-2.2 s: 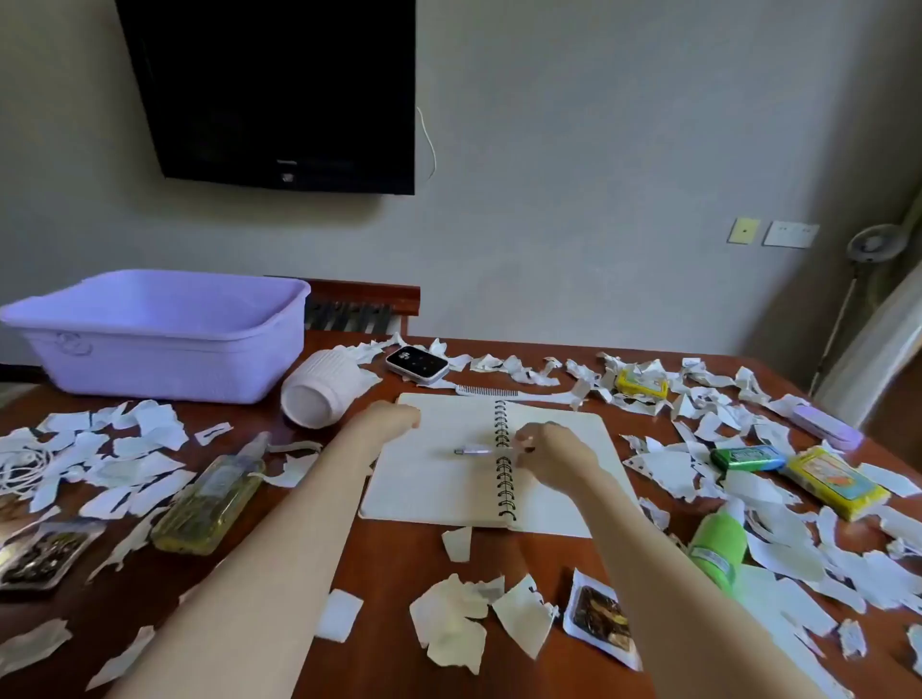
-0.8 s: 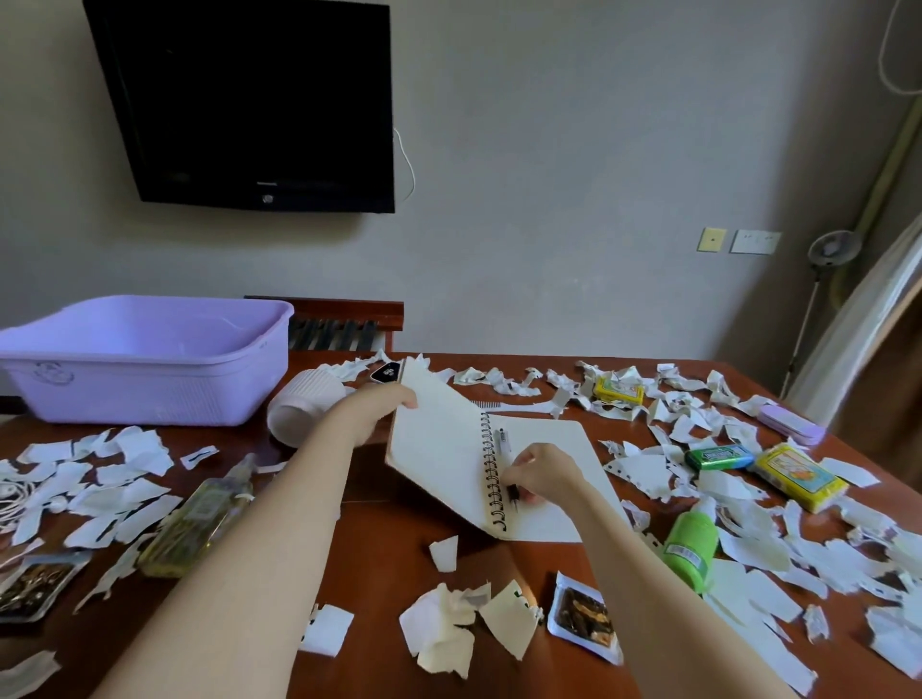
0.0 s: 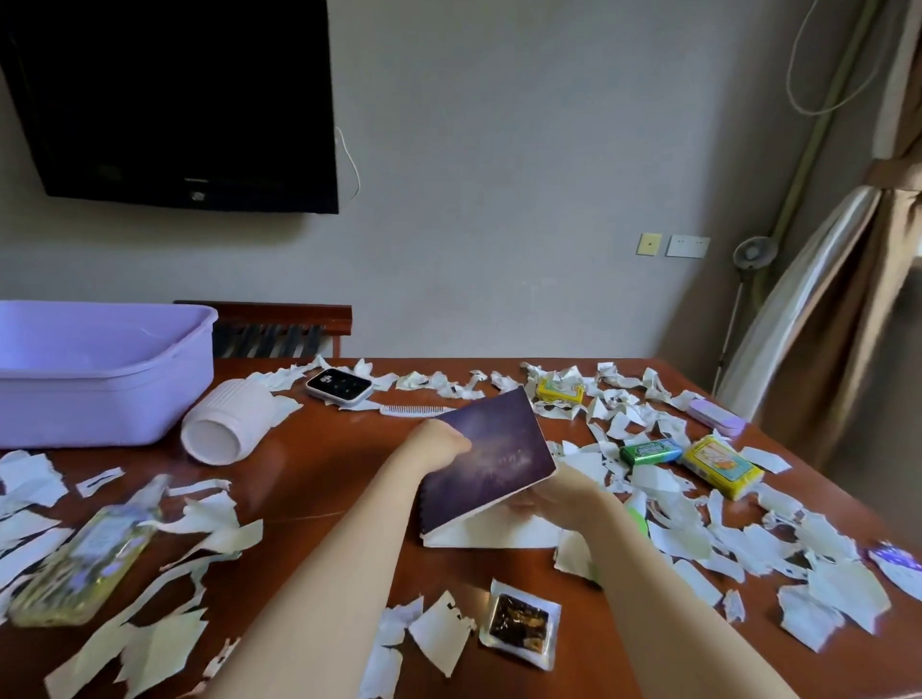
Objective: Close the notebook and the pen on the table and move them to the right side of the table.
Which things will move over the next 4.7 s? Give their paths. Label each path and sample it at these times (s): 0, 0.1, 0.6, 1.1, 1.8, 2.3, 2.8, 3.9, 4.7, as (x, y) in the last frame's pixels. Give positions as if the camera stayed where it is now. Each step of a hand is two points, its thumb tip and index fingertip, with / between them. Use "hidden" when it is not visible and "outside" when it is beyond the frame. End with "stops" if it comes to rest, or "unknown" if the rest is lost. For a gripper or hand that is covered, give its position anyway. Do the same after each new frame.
purple spiral notebook: (487, 468) (490, 473) (485, 477) (454, 411) (603, 386) (746, 412) (848, 444) (782, 448) (799, 453)
small lilac case: (716, 417) (716, 417) (716, 417) (716, 417) (716, 417) hidden hidden (676, 406) (677, 408)
left hand: (465, 445)/(458, 449) (474, 448)/(455, 456) (472, 462)/(431, 454) (435, 392)/(427, 388) (594, 367)/(558, 371) (749, 390)/(695, 390) (765, 414)/(756, 407) (696, 447)/(685, 417) (715, 460)/(712, 465)
right hand: (497, 480)/(485, 470) (545, 468)/(528, 468) (545, 478)/(546, 474) (483, 424)/(489, 441) (665, 417)/(666, 422) (803, 441)/(805, 439) (911, 463)/(920, 455) (834, 463)/(839, 454) (853, 472)/(853, 464)

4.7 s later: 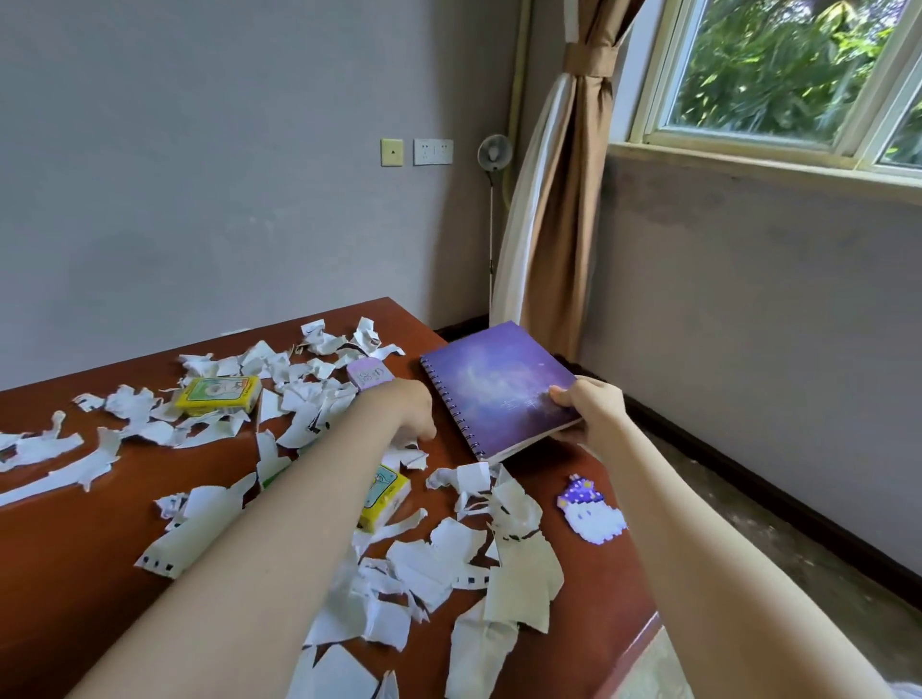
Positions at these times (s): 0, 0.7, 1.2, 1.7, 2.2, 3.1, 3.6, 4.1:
purple spiral notebook: (503, 389) (461, 394) (437, 404) (440, 402) (441, 405) (441, 405) (444, 400) (456, 407)
small lilac case: (370, 376) (359, 371) (325, 376) (330, 389) stops
yellow tissue packet: (380, 496) (380, 496) (380, 496) (380, 496) (367, 513) (317, 505) stops
left hand: (420, 428)/(422, 432) (395, 397)/(397, 371) (363, 400)/(363, 371) (406, 456)/(383, 448) (373, 468)/(395, 459) (428, 458)/(458, 446) (440, 428)/(420, 426) (440, 441)/(427, 441)
right hand: (548, 396)/(549, 385) (518, 403)/(515, 402) (483, 406)/(493, 405) (510, 408)/(514, 401) (485, 474)/(482, 490) (535, 490)/(531, 470) (509, 410)/(509, 394) (524, 414)/(518, 405)

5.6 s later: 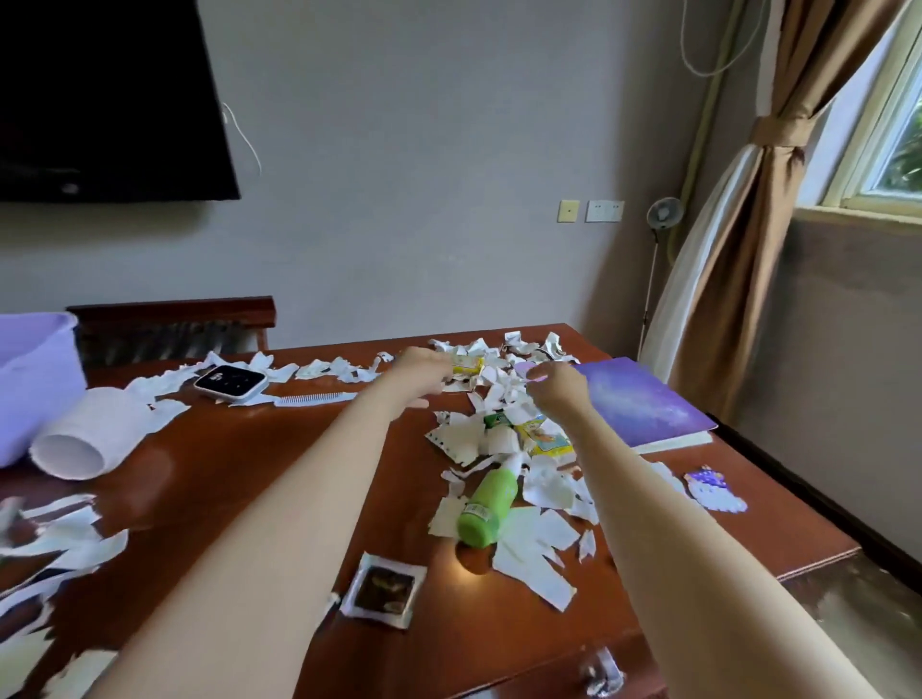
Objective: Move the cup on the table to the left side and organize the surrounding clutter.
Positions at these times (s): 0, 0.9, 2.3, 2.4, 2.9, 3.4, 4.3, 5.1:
pale pink ribbed cup: (89, 432) (68, 435) outside outside outside outside outside outside
left hand: (449, 369)/(459, 361) (60, 422)/(56, 430) outside outside outside outside outside outside
right hand: (538, 383)/(533, 378) (140, 426)/(166, 430) outside outside outside outside outside outside

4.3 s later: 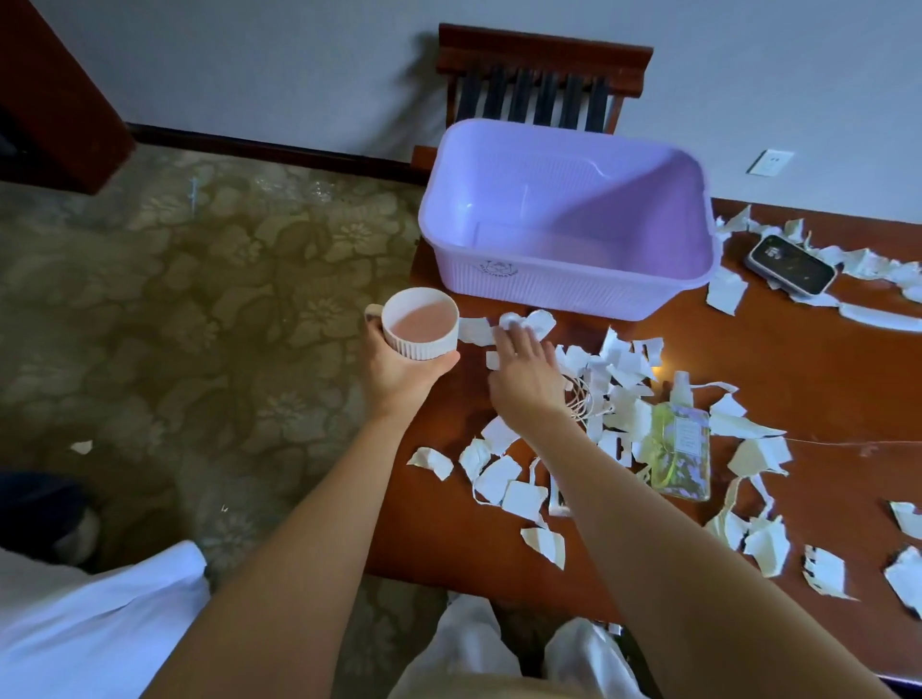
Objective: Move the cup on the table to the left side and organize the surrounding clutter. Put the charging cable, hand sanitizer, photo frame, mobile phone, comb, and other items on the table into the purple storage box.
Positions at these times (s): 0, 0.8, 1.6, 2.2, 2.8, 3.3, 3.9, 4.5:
pale pink ribbed cup: (421, 326) (438, 338) (440, 340) (452, 342) stops
coiled white charging cable: (575, 398) (577, 401) (577, 401) (577, 401) (577, 401) (577, 402) (576, 378) (581, 367)
left hand: (456, 350)/(385, 308) (478, 362)/(397, 325) (438, 367)/(397, 357) (487, 378)/(453, 363) (453, 382)/(432, 377) (573, 421)/(566, 385) (571, 357)/(565, 353) (568, 330)/(566, 343)
right hand: (503, 363)/(498, 316) (479, 365)/(466, 327) (477, 352)/(477, 325) (550, 365)/(530, 318) (494, 364)/(483, 347) (641, 389)/(622, 376) (613, 366)/(603, 365) (588, 394)/(577, 362)

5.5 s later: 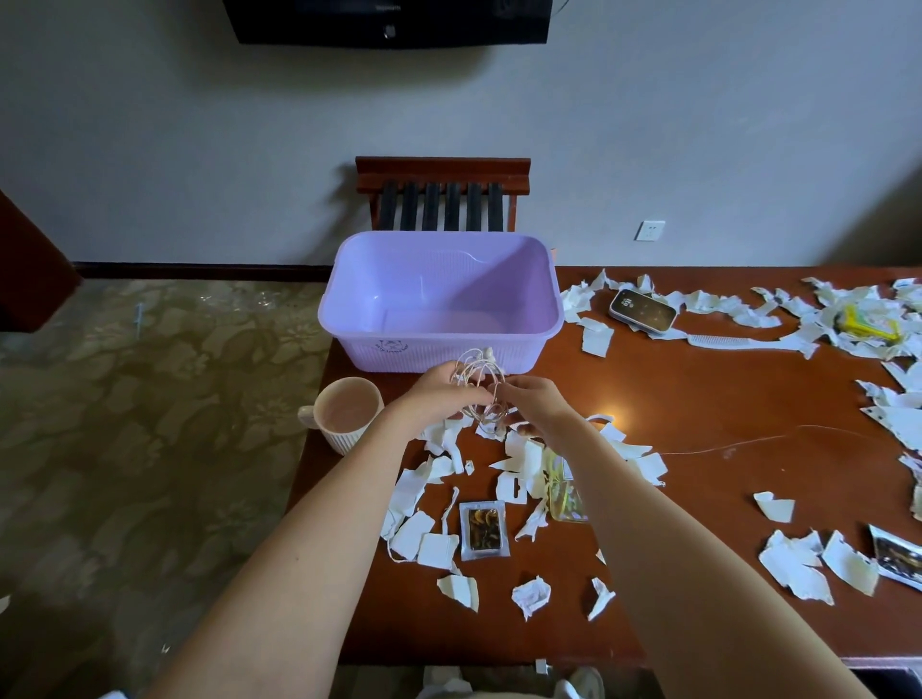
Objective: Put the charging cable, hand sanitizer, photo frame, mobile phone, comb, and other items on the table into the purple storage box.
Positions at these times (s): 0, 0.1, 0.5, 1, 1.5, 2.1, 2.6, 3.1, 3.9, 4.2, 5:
coiled white charging cable: (478, 383) (481, 380) (461, 344) (426, 267) (425, 262) (408, 293) (401, 308) (388, 314) stops
clear yellowish hand sanitizer bottle: (565, 484) (565, 484) (565, 484) (565, 484) (565, 484) (565, 484) (565, 484) (565, 484) (565, 484) (565, 484) (579, 457)
left hand: (499, 396)/(487, 381) (509, 395)/(490, 378) (465, 365)/(471, 348) (437, 288)/(437, 274) (418, 294)/(430, 267) (387, 288)/(400, 291) (377, 296)/(379, 291) (395, 281)/(405, 273) (517, 317)/(540, 318) (539, 399)/(558, 408) (547, 430)/(554, 445)
right hand: (496, 390)/(487, 400) (498, 386)/(491, 398) (478, 360)/(474, 370) (454, 268)/(447, 279) (424, 252)/(415, 257) (423, 296)/(409, 287) (411, 306)/(412, 314) (439, 294)/(427, 294) (585, 329)/(569, 313) (556, 430)/(562, 419) (545, 451)/(577, 451)

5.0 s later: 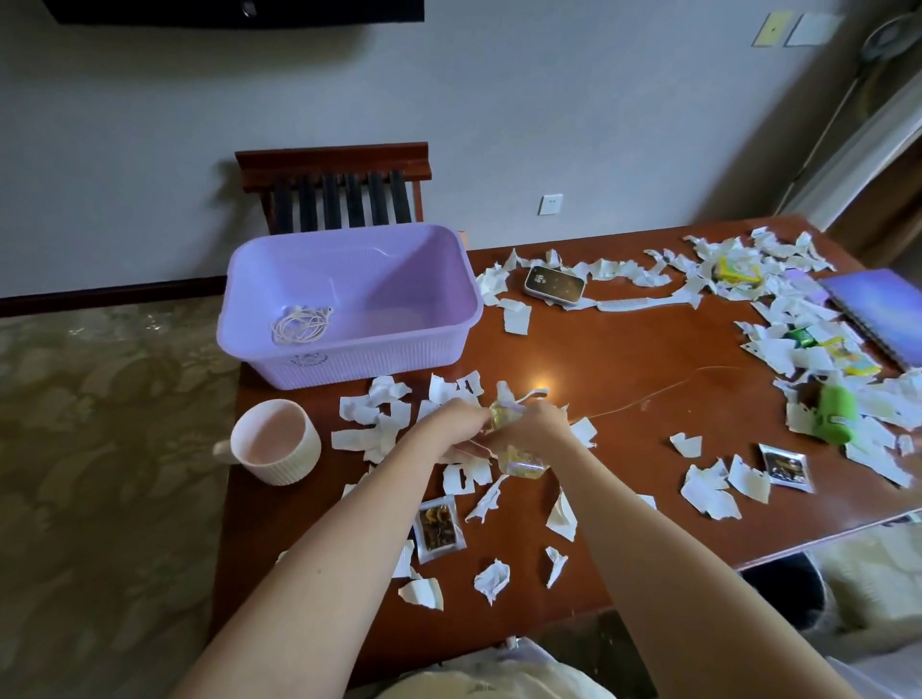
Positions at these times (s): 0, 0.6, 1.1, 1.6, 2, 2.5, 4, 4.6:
clear yellowish hand sanitizer bottle: (517, 437) (511, 374) (427, 295) (347, 291) (349, 322) (343, 335) (331, 334) hidden
left hand: (484, 416)/(493, 430) (504, 353)/(508, 367) (419, 270)/(423, 296) (334, 290)/(340, 295) (340, 305)/(337, 314) (331, 322)/(339, 327) (317, 299)/(323, 309) (372, 297)/(389, 303)
right hand: (485, 437)/(515, 431) (502, 376)/(503, 373) (430, 292)/(429, 290) (353, 295)/(353, 297) (362, 330)/(357, 327) (356, 331)/(356, 340) (363, 309)/(357, 307) (411, 279)/(402, 286)

